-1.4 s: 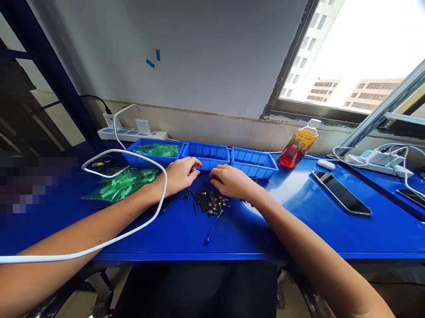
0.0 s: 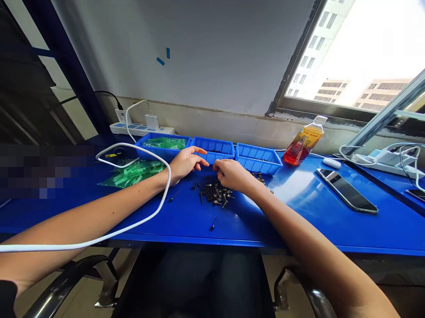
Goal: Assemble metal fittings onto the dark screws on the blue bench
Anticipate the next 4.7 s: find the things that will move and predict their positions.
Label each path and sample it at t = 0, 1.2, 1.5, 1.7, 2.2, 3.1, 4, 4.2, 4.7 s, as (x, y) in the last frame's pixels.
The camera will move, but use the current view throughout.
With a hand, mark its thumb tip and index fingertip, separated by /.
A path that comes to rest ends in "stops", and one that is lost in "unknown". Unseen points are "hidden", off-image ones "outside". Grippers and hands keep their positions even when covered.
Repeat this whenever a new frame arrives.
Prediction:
dark screw: (212, 165) (213, 161) (214, 162) (213, 162) (214, 163) (221, 155) (213, 165) stops
left hand: (201, 161)/(206, 155) (202, 158)/(206, 153) (204, 160)/(208, 156) (204, 161)/(208, 157) (207, 161)/(210, 160) (212, 166)/(214, 164) (215, 168)/(214, 164) (213, 163)/(214, 166) (214, 165)/(215, 169)
right hand: (220, 173)/(213, 173) (217, 165)/(210, 167) (218, 164)/(212, 166) (218, 163)/(212, 165) (218, 163)/(213, 167) (223, 158)/(215, 157) (215, 162)/(215, 162) stops

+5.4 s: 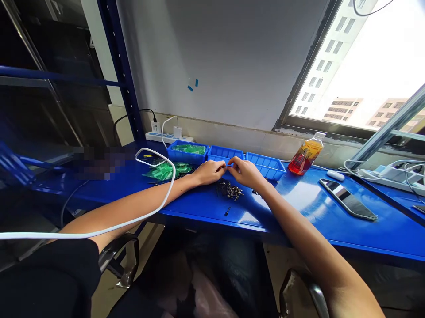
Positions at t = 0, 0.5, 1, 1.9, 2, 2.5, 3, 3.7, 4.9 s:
right hand: (229, 168)/(226, 166) (230, 167)/(226, 167) (230, 167)/(227, 170) (230, 169)/(227, 171) (230, 170)/(227, 172) (230, 171)/(231, 175) (231, 173)/(227, 173) (230, 171)/(228, 174) (231, 172)/(233, 177)

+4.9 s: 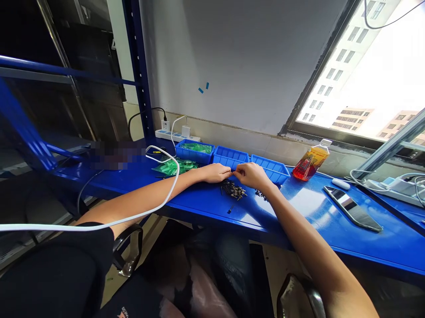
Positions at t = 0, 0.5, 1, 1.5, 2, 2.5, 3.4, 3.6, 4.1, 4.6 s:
right hand: (235, 173)/(237, 178) (235, 172)/(231, 171) (235, 172)/(239, 178) (235, 173)/(233, 173) (234, 173)/(233, 177) (235, 173)/(236, 177) (235, 174)/(233, 177) (236, 173)/(235, 179) stops

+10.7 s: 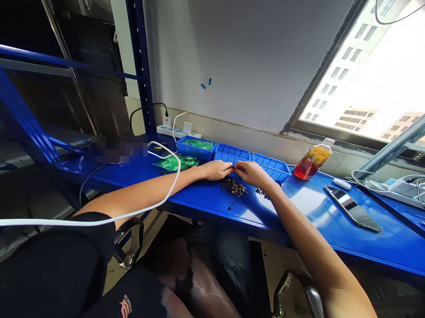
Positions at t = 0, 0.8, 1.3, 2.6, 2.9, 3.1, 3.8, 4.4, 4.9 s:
dark screw: (234, 168) (233, 166) (234, 165) (252, 157) (251, 159) hidden hidden hidden hidden
right hand: (236, 171)/(233, 172) (235, 171)/(233, 172) (237, 166)/(234, 168) (252, 158)/(252, 160) (252, 159)/(252, 160) (246, 160)/(245, 162) (234, 171)/(233, 175) (235, 172)/(232, 173) (236, 172)/(236, 176)

